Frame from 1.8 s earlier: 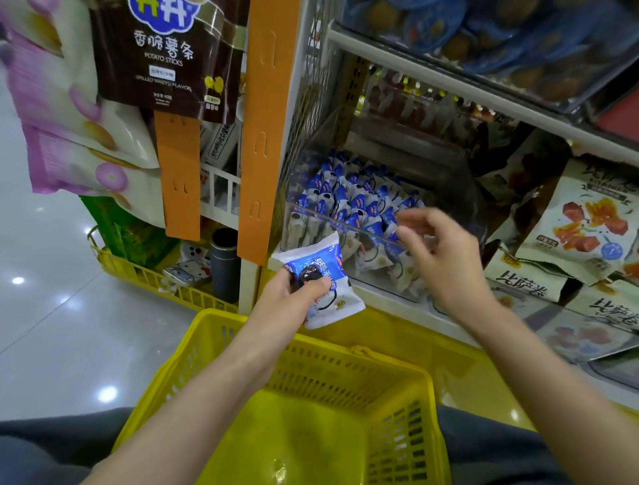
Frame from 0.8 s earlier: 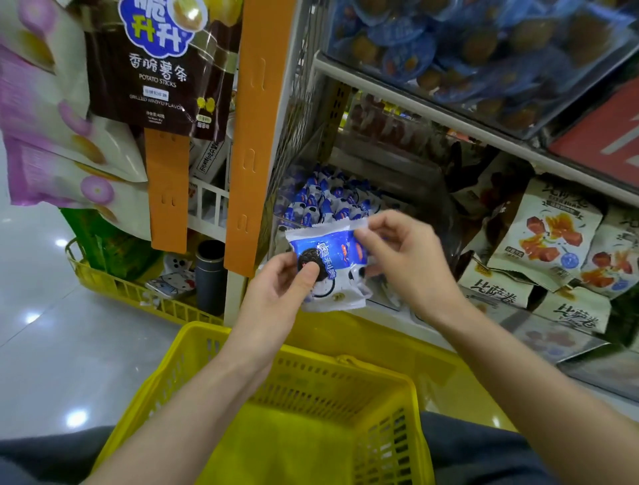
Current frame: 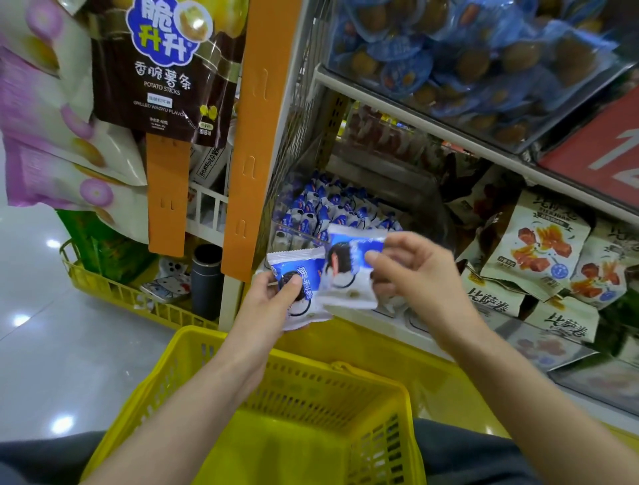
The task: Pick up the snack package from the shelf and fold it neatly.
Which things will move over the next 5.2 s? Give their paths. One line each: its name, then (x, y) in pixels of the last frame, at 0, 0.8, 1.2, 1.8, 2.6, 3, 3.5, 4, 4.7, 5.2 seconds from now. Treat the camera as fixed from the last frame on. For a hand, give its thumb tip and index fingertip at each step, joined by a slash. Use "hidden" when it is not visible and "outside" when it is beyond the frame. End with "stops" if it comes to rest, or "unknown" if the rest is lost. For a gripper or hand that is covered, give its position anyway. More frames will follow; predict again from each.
blue and white cookie packet: (352, 266) (368, 267) (365, 272) stops
blue and white cookie packet: (298, 287) (304, 289) (306, 291) (314, 344) (315, 325) (323, 361) (324, 356) (311, 314) (327, 318) (326, 326)
left hand: (300, 274)/(300, 268) (300, 275)/(298, 265) (303, 276)/(300, 265) (318, 308)/(317, 316) (295, 301)/(303, 308) (316, 320)/(324, 334) (316, 324)/(323, 327) (304, 306)/(313, 312) (321, 324)/(319, 302) (312, 330)/(322, 303)
right hand: (364, 254)/(367, 245) (369, 251)/(372, 258) (368, 236)/(369, 232) (321, 311)/(322, 320) (326, 350)/(326, 329) (326, 326)/(325, 326) (332, 321)/(331, 322) (314, 341)/(315, 339) (327, 321)/(323, 316) (314, 334)/(326, 314)

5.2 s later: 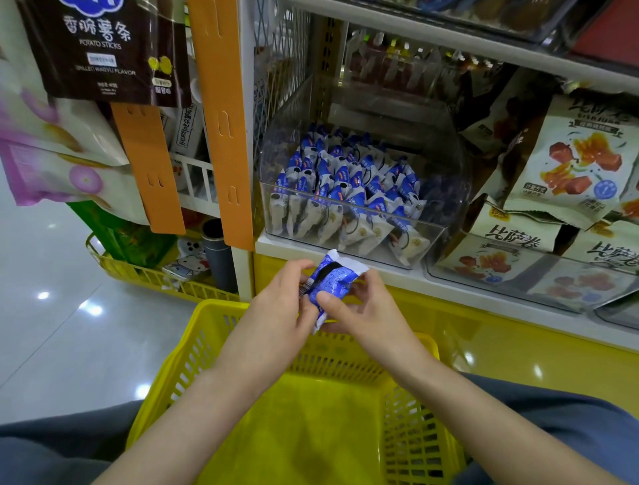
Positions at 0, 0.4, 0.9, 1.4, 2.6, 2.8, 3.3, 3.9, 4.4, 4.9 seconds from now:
blue and white cookie packet: (330, 285) (323, 298) (326, 293) (326, 310) (347, 234) (342, 239) (344, 224) (355, 251) (413, 166) (417, 213)
blue and white cookie packet: (406, 240) (406, 240) (406, 240) (406, 240) (406, 240) (402, 233) (389, 183) (346, 284) (324, 244) (318, 232)
left hand: (314, 291)/(321, 261) (310, 286)/(311, 264) (311, 276)/(323, 278) (328, 305)/(337, 278) (328, 223)/(326, 213) (328, 229)/(325, 215) (330, 224)/(319, 211) (343, 243)/(348, 244) (315, 225)/(321, 222) (310, 213)/(310, 208)
right hand: (316, 295)/(329, 273) (308, 302)/(319, 288) (309, 304)/(321, 279) (335, 273)/(332, 266) (389, 208)/(394, 212) (387, 217)/(400, 215) (394, 157)/(399, 141) (355, 214)/(348, 236) (410, 143)/(414, 145) (401, 201)/(414, 197)

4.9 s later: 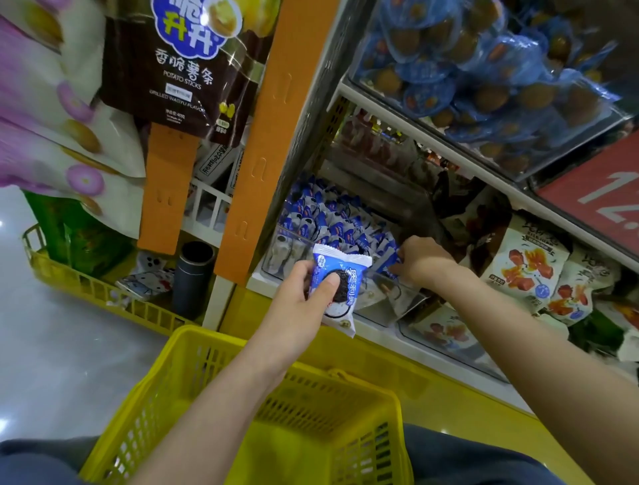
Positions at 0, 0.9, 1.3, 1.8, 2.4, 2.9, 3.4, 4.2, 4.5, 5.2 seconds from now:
blue and white cookie packet: (392, 275) (379, 276) (375, 281) (372, 288) stops
blue and white cookie packet: (337, 287) (332, 290) (333, 289) (333, 308) (333, 356) (341, 328) (330, 334) (332, 365) (353, 329) (345, 321)
left hand: (333, 269)/(337, 265) (332, 272)/(331, 269) (331, 272)/(331, 268) (334, 292)/(336, 284) (337, 321)/(339, 337) (344, 336)/(332, 321) (322, 311)/(324, 318) (338, 334)/(344, 339) (324, 323)/(326, 327) (331, 319)/(347, 318)
right hand: (388, 265)/(399, 264) (376, 265)/(392, 267) (365, 265)/(373, 271) (376, 256)/(365, 257) (341, 328)/(342, 332) (364, 315)/(365, 320) (342, 337)/(343, 345) (342, 339)/(344, 339) (365, 324)/(369, 323) (355, 329)/(349, 312)

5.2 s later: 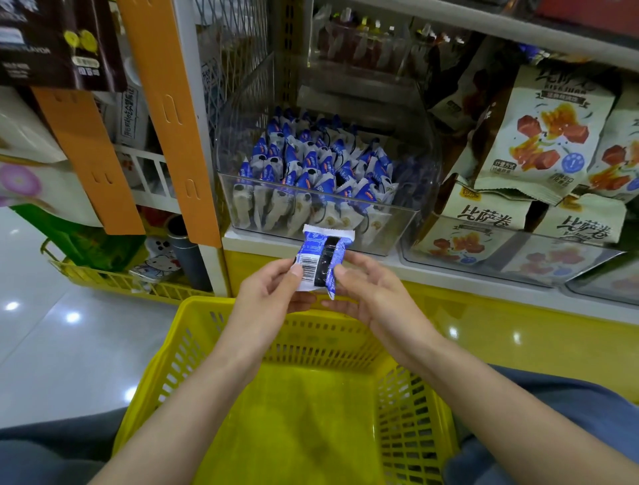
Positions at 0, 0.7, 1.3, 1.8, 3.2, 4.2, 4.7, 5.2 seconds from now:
blue and white cookie packet: (323, 260) (316, 274) (313, 281) (302, 269) (398, 208) hidden hidden hidden
blue and white cookie packet: hidden hidden hidden hidden hidden (268, 140) (263, 132) (278, 250)
left hand: (302, 262)/(317, 258) (300, 272)/(307, 254) (324, 274)/(327, 270) (286, 248)/(301, 244) (298, 181)/(303, 181) (259, 187)/(268, 171) (261, 189)/(267, 162) (274, 232)/(288, 234)
right hand: (331, 267)/(327, 249) (314, 282)/(320, 258) (300, 305)/(320, 257) (310, 291)/(311, 266) (371, 195)/(391, 195) (261, 136)/(263, 126) (274, 100)/(265, 101) (298, 210)/(295, 207)

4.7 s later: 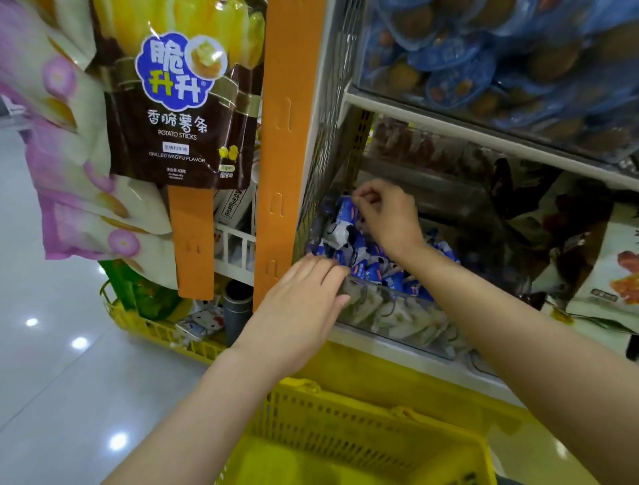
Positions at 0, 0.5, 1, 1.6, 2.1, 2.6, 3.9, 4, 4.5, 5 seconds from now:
blue and white cookie packet: (343, 222) (367, 355) (370, 432) (377, 369) (371, 433) (369, 446) (382, 383) (382, 383) (370, 403) (366, 408)
left hand: (350, 286)/(353, 257) (362, 335)/(374, 336) (360, 378)/(365, 400) (355, 375)/(354, 364) (368, 389)/(373, 408) (370, 392)/(374, 411) (391, 405)/(380, 372) (384, 398)/(382, 377) (359, 389)/(358, 369) (356, 382)/(354, 388)
right hand: (357, 196)/(351, 197) (392, 317)/(393, 317) (369, 388)/(368, 397) (400, 372)/(396, 367) (375, 395)/(371, 399) (374, 410)/(374, 410) (385, 381)/(379, 376) (382, 385)/(378, 372) (359, 405)/(370, 377) (356, 410)/(362, 378)

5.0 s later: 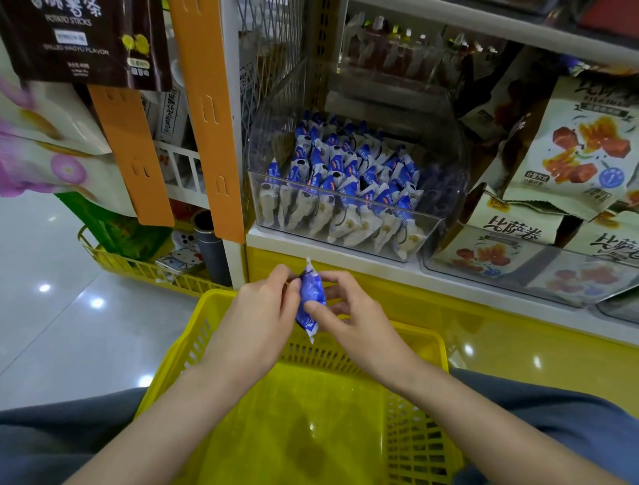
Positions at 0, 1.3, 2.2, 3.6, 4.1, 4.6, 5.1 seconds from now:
blue and white cookie packet: (310, 299) (326, 296) (324, 319) (234, 202) (229, 195) (244, 188) (272, 219)
blue and white cookie packet: hidden hidden hidden (297, 141) (299, 142) (279, 148) (265, 255)
left hand: (300, 278)/(301, 285) (334, 289)/(332, 279) (315, 278)/(318, 293) (232, 195)/(223, 182) (231, 191)/(220, 175) (230, 188)/(245, 182) (263, 215)/(281, 213)
right hand: (301, 302)/(306, 274) (343, 261)/(339, 267) (319, 287)/(316, 286) (286, 150)/(307, 161) (297, 151)/(310, 159) (283, 146)/(282, 144) (279, 197)/(262, 223)

